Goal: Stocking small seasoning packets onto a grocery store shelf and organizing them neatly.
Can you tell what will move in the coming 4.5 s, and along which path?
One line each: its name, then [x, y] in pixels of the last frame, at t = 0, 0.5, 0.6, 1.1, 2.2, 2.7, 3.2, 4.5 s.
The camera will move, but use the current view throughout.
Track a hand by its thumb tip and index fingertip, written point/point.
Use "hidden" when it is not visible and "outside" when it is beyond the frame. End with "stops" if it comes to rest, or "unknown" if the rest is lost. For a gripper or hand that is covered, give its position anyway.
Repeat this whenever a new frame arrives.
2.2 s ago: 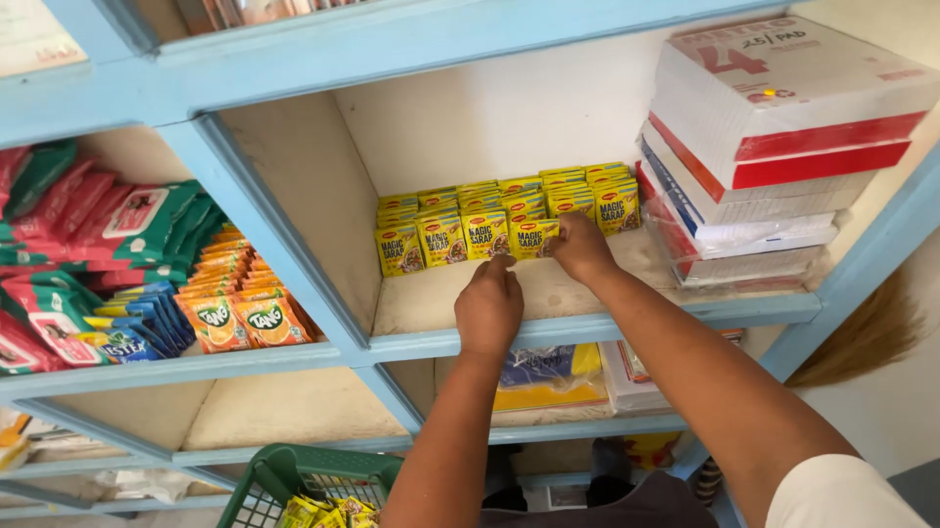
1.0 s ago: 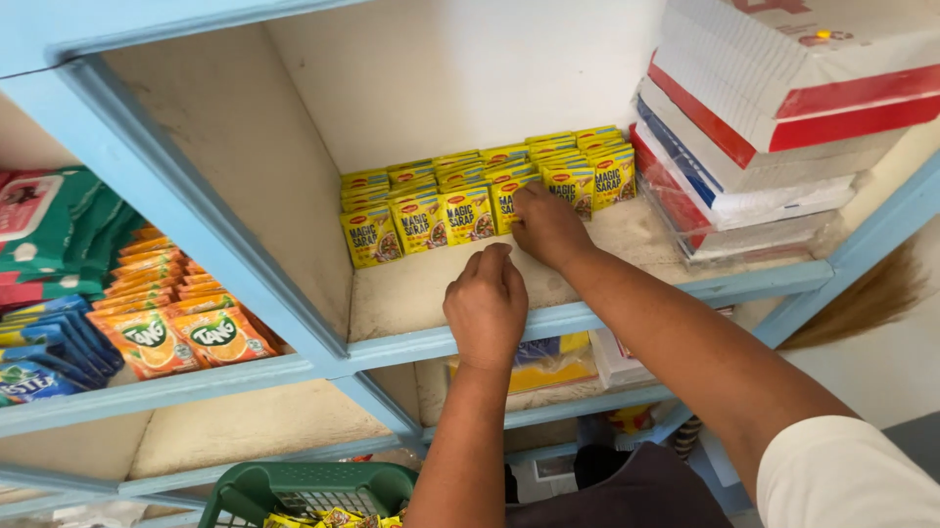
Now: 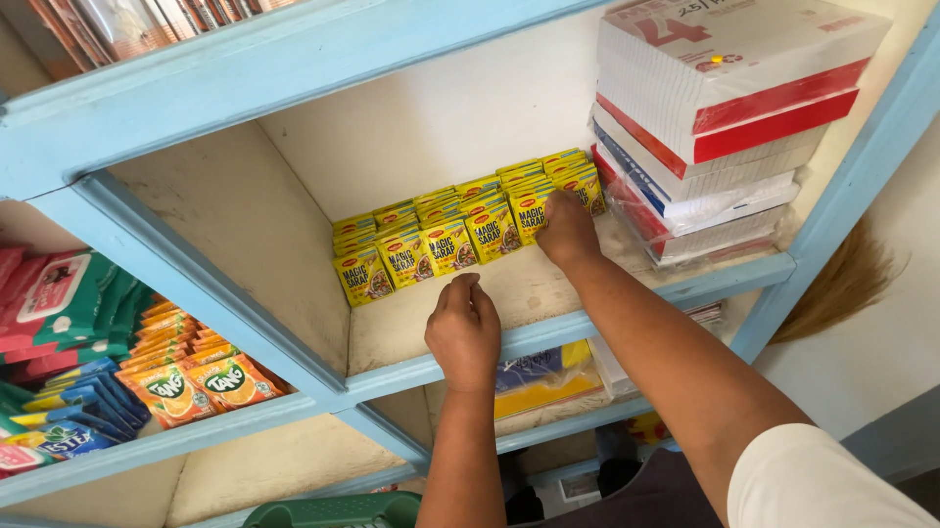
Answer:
yellow Magic Sarap seasoning packet: hidden hidden hidden hidden hidden hidden outside [465, 336]
left hand: [472, 287]/[474, 278] [474, 288]/[476, 277] [474, 287]/[476, 276] [484, 281]/[485, 270] outside outside outside [458, 354]/[456, 342]

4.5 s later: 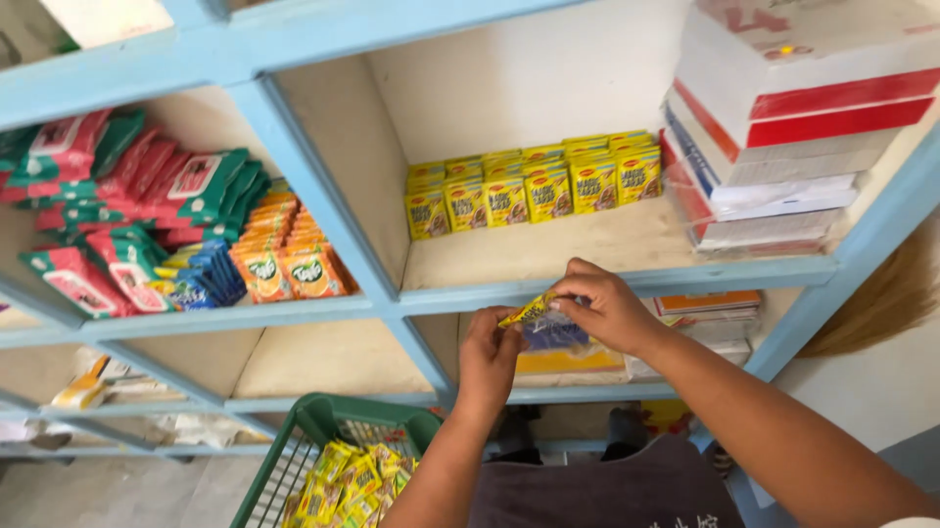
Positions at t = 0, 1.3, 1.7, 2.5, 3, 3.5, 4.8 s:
yellow Magic Sarap seasoning packet: [527, 311] [541, 205] [533, 197] [533, 195] [532, 194] [531, 193] [521, 187]
left hand: [516, 327]/[516, 316] [517, 231]/[520, 204] [518, 238]/[526, 214] [523, 238]/[521, 215] [528, 238]/[524, 219] [522, 237]/[525, 218] [386, 492]/[383, 469]
right hand: [555, 307]/[552, 302] [555, 202]/[557, 210] [547, 200]/[549, 198] [538, 229]/[516, 204] [536, 230]/[517, 203] [533, 222]/[522, 211] [576, 228]/[580, 219]

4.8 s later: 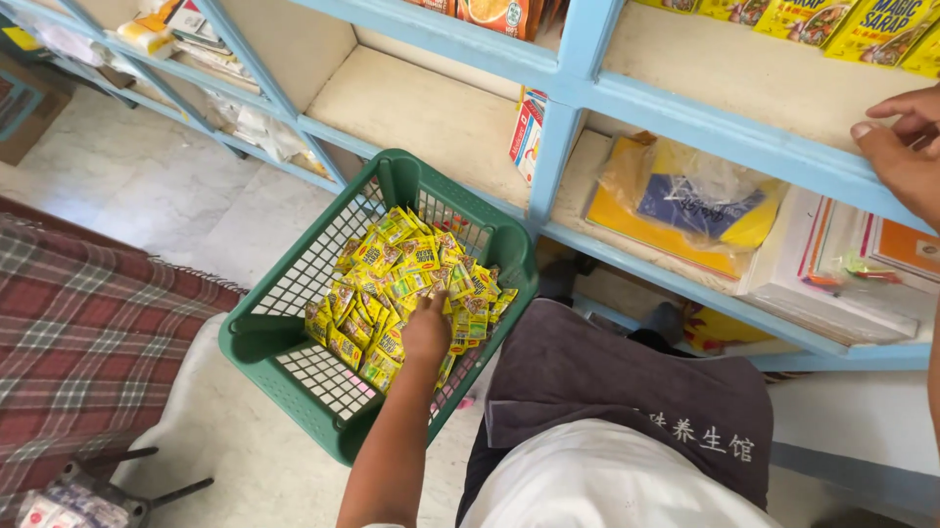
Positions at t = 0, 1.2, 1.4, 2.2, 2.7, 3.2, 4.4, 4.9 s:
yellow Magic Sarap seasoning packet: hidden [416, 277] [425, 282] [154, 219] [456, 265] [622, 301] [829, 91] [794, 41]
left hand: [445, 315]/[447, 293] [423, 313]/[425, 301] [428, 309]/[431, 291] [172, 253]/[103, 267] [438, 286]/[405, 245] [606, 336]/[642, 322] [821, 95]/[831, 75] [780, 47]/[798, 10]
right hand: [862, 138]/[877, 126] [901, 130]/[912, 131] [894, 138]/[892, 132] unknown

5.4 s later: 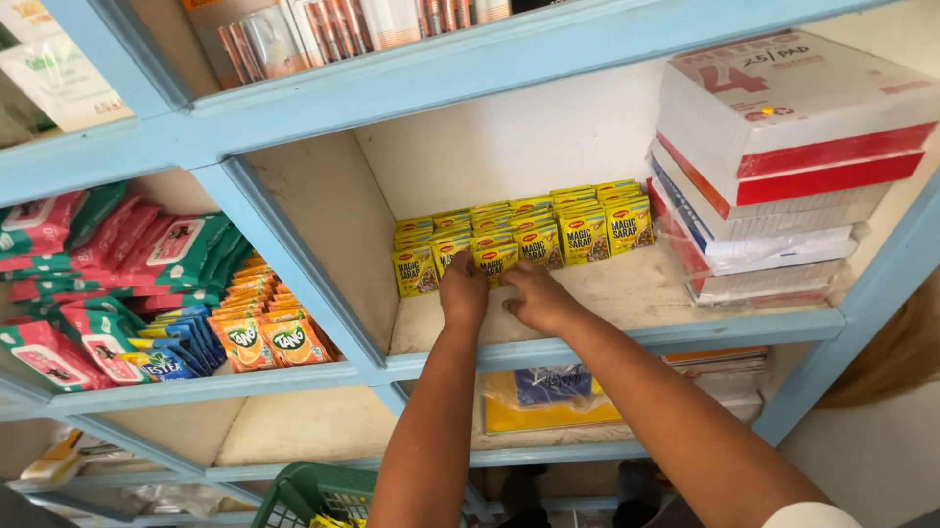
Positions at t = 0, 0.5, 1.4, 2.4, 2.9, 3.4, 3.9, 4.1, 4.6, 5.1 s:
yellow Magic Sarap seasoning packet: hidden hidden hidden hidden hidden hidden hidden hidden outside [440, 358]
left hand: [476, 266]/[472, 251] [481, 266]/[469, 234] [485, 277]/[475, 241] [397, 509]/[401, 487] outside outside outside outside outside [418, 383]/[418, 372]
right hand: [507, 304]/[503, 283] [503, 309]/[491, 268] [503, 305]/[495, 262] [509, 316]/[508, 297] [506, 305]/[506, 283] [513, 307]/[515, 286] [511, 308]/[514, 288] [508, 312]/[507, 290] [504, 301]/[503, 284] [499, 282]/[505, 288]

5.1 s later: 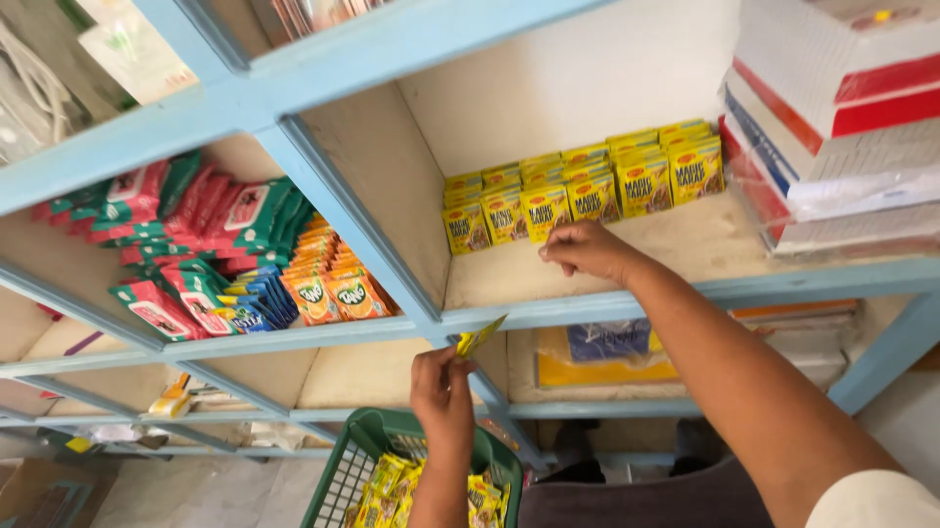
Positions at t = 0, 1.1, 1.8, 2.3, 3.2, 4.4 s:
yellow Magic Sarap seasoning packet: [479, 336] [543, 272] [550, 281] [492, 253] [496, 236] [500, 232]
left hand: [456, 362]/[456, 350] [521, 315]/[522, 288] [536, 293]/[526, 273] [479, 262]/[471, 253] [481, 247]/[465, 217] [512, 275]/[517, 247]
right hand: [543, 253]/[550, 260] [546, 254]/[535, 231] [545, 268]/[523, 246] [546, 259]/[546, 242] [528, 286]/[525, 257] [535, 282]/[534, 256]

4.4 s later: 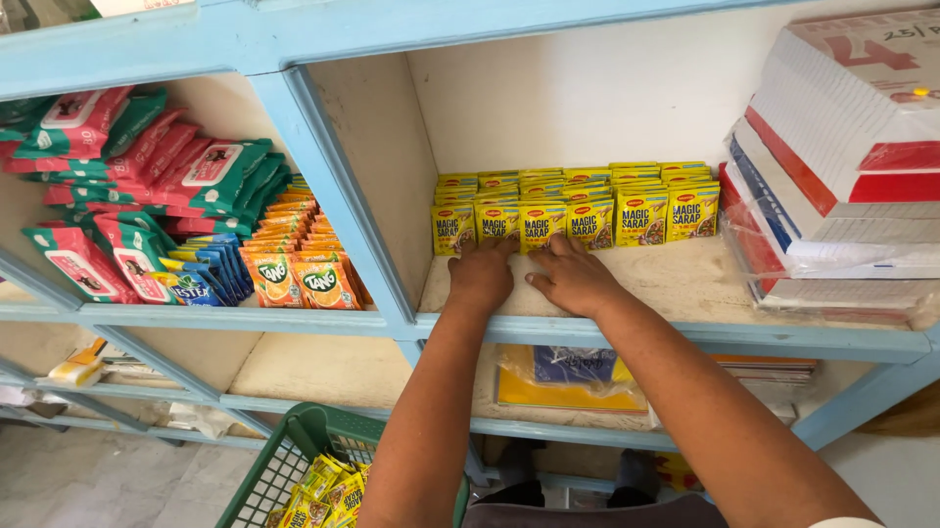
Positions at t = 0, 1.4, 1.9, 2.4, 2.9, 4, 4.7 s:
left hand: [504, 270]/[513, 243] [508, 268]/[512, 238] [511, 262]/[517, 236] [511, 266]/[521, 253] [356, 505]/[360, 496] outside outside
right hand: [528, 280]/[529, 254] [531, 278]/[535, 249] [533, 279]/[537, 252] [544, 273]/[543, 263] [562, 263]/[557, 267] [535, 520]/[536, 513] outside/[490, 521]

